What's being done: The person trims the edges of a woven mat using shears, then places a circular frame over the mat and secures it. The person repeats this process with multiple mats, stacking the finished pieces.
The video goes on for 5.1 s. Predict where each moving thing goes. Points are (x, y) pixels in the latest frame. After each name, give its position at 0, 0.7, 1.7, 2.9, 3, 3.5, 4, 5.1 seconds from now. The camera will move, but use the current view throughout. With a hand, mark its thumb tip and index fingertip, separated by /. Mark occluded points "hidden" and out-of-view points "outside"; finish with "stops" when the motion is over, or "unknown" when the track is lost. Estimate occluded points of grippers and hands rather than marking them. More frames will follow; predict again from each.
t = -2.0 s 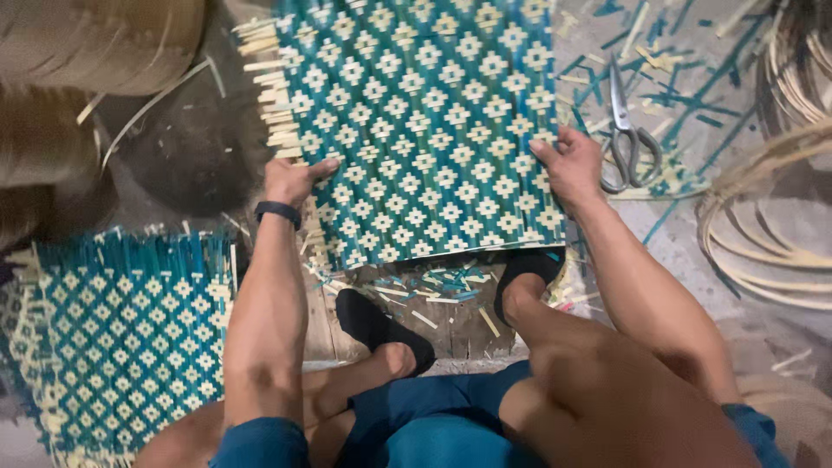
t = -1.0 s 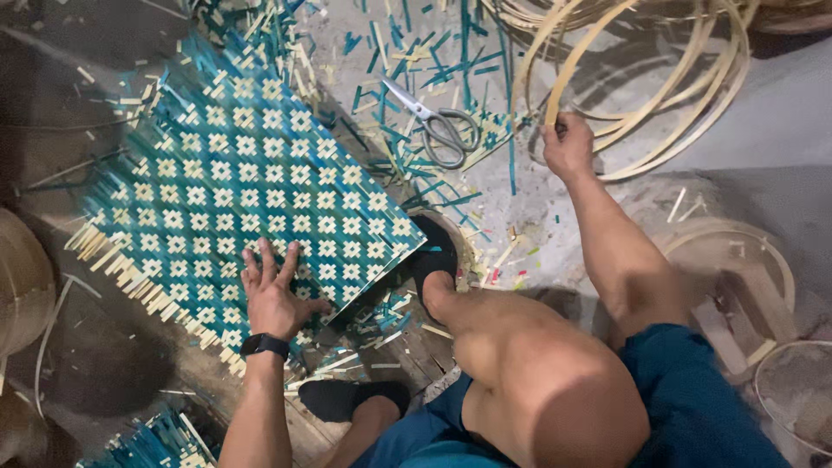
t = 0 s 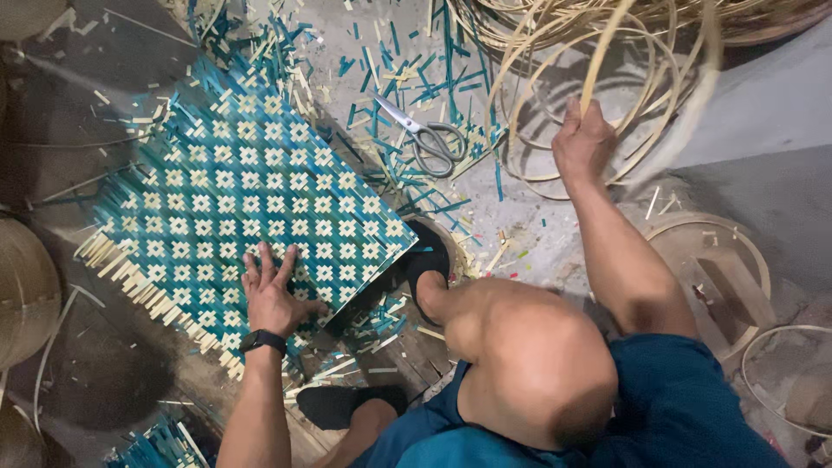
teal and cream woven mat: (250, 214) (167, 318) stops
bamboo hoop: (643, 85) (144, 202) (282, 382) (237, 271) (240, 265) (142, 241) (203, 283) (42, 294)
left hand: (325, 309)/(295, 247) (103, 289)/(123, 281) outside/(116, 393) (59, 355)/(145, 350) (46, 355)/(131, 355) outside/(34, 409) (17, 368)/(67, 377) (6, 409)/(45, 411)
right hand: (566, 111)/(565, 111) (195, 266)/(139, 197) (110, 378)/(117, 360) (117, 138)/(211, 141) (139, 121)/(233, 125) (230, 47)/(233, 76) (210, 132)/(236, 163) (241, 221)/(255, 284)

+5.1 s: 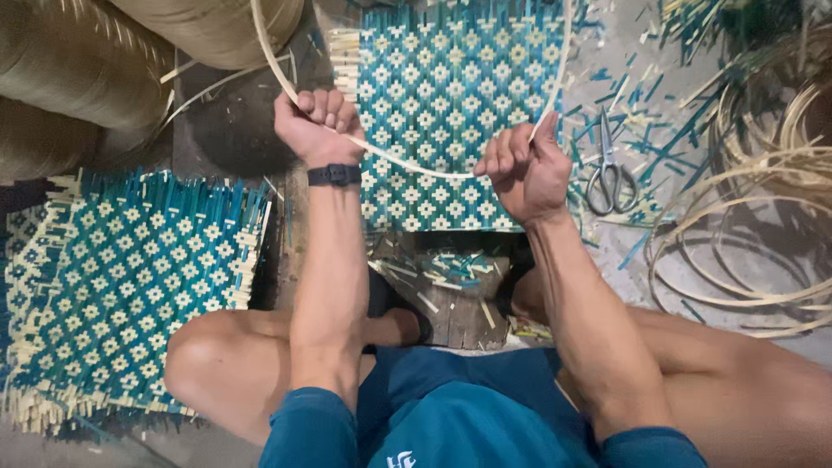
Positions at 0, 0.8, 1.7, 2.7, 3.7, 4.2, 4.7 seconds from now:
bamboo hoop: (413, 39) (452, 77) (462, 109) (458, 99) (452, 112) (458, 137) (459, 140)
left hand: (286, 85)/(305, 108) (293, 81)/(308, 118) (305, 42)/(355, 71) (300, 79)/(314, 102) (323, 94)/(340, 111) (372, 147)/(371, 118) (376, 148)/(370, 126)
right hand: (563, 112)/(524, 157) (627, 73)/(571, 88) (602, 30)/(571, 62) (598, 45)/(582, 29) (565, 99)/(567, 80) (539, 138)/(544, 130) (538, 141)/(543, 136)

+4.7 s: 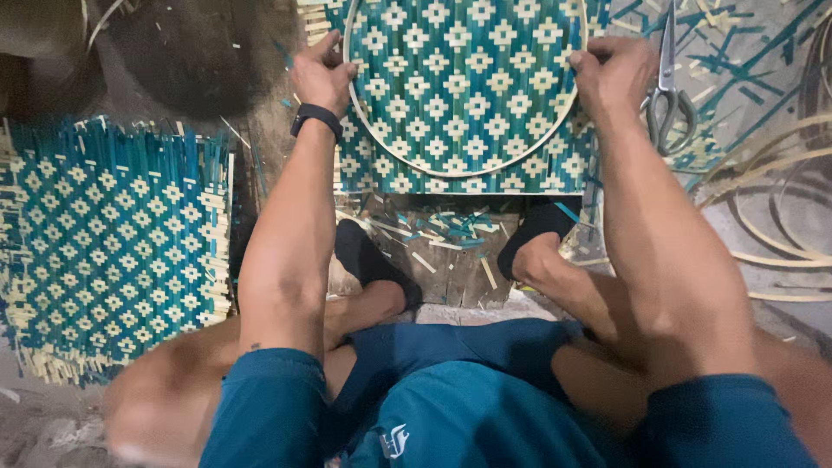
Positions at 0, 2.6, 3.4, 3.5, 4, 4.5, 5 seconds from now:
teal and cream woven mat: (462, 62) (488, 4) (511, 37) (504, 42) (499, 38) (474, 45) (471, 44)
bamboo hoop: (465, 55) (491, 11) (506, 42) (500, 46) (495, 41) (488, 33) (484, 31)
right hand: (579, 57)/(586, 47) outside outside outside/(581, 1) outside outside outside

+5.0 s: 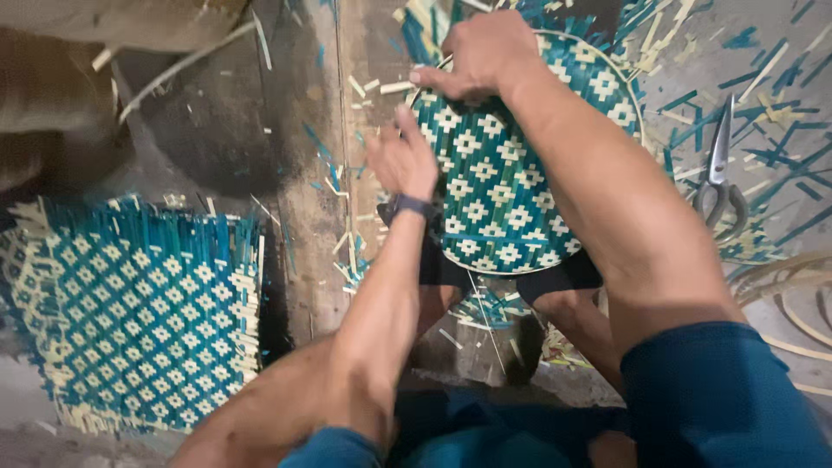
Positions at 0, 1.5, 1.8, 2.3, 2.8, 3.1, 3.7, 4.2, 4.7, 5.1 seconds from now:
teal and cream woven mat: (507, 162) (524, 152) (524, 152) (556, 117) (496, 259) (502, 269) (455, 68) (452, 79) (414, 108) (412, 110)
bamboo hoop: (523, 153) (524, 153) (524, 153) (561, 121) hidden hidden hidden hidden hidden hidden
metal shears: (718, 177) (718, 177) (718, 177) (718, 177) (718, 177) (718, 177) (718, 177) (710, 194) (652, 167) (646, 145)
round wooden mold: hidden hidden hidden hidden (533, 151) (539, 162) (545, 168) (536, 185) (528, 167) (528, 169)
left hand: (400, 101)/(392, 113) (325, 90)/(346, 95) (351, 107)/(355, 121) (377, 94)/(396, 89) (394, 128)/(402, 116) (485, 227)/(518, 195) (496, 243)/(526, 205) (613, 175)/(536, 129) (568, 224)/(584, 158) (563, 228)/(581, 164)
right hand: (418, 81)/(462, 68) (727, 152)/(751, 135) (717, 216)/(731, 189) (711, 154)/(701, 157) (684, 144)/(663, 133) (563, 158)/(573, 87) (603, 164)/(624, 119) (683, 236)/(707, 215) (646, 202)/(678, 188) (652, 173)/(681, 159)

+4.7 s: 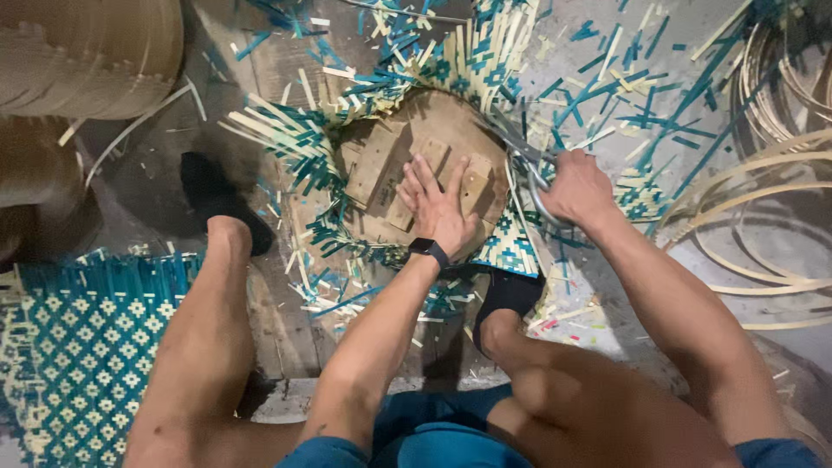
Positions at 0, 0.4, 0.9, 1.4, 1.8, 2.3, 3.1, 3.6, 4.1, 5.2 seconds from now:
teal and cream woven mat: (318, 149) (319, 152) (328, 115) (343, 97) (370, 83) (405, 87) (425, 95) (378, 105) (308, 207) (336, 111)
metal shears: (530, 153) (517, 137) (517, 133) (506, 136) (496, 120) (499, 126) (518, 136) (485, 120) (494, 129) hidden
round wooden mold: (422, 175) (425, 178) (428, 184) (424, 185) (427, 184) (428, 194) (421, 196) (418, 196) stops
left hand: (475, 217)/(463, 157) (473, 222)/(465, 163) (456, 241)/(473, 183) (438, 246)/(470, 199) (430, 246)/(469, 216) (427, 247)/(459, 228) (485, 180)/(399, 160) (479, 199)/(417, 156) (483, 238)/(454, 188) (425, 267)/(454, 197)
right hand: (537, 183)/(563, 166) (532, 158)/(554, 141) (527, 151)/(553, 136) (521, 152)/(546, 142) (521, 136)/(542, 122) (529, 141)/(541, 121) (525, 156)/(541, 137) (516, 145)/(539, 126) (511, 134)/(530, 108) (544, 149)/(548, 141)

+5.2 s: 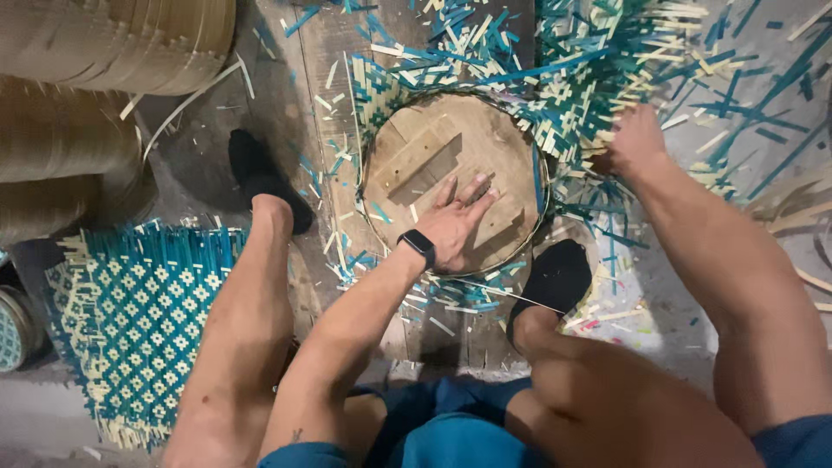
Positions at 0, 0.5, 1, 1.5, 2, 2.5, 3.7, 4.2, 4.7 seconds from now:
teal and cream woven mat: (380, 94) (400, 79) (445, 67) (481, 80) hidden hidden hidden hidden hidden
metal shears: hidden hidden (549, 127) (547, 126) (547, 127) (540, 129) (527, 118) hidden hidden
woven mat offcut: hidden hidden hidden hidden (635, 112) (629, 114) (617, 87) (701, 90) (631, 37)
left hand: (458, 257)/(494, 189) (450, 266)/(494, 206) (462, 239)/(446, 190) (482, 144)/(402, 165) (509, 169)/(422, 145) (516, 196)/(441, 143) (510, 229)/(463, 152) (505, 241)/(470, 157) (501, 242)/(468, 158)
right hand: (593, 142)/(598, 133) (587, 140)/(591, 127) (586, 129)/(592, 116) (567, 126)/(573, 113) (589, 120)/(596, 105) (585, 119)/(593, 105) (581, 121)/(590, 104) (655, 183)/(655, 176) (706, 31)/(724, 32)

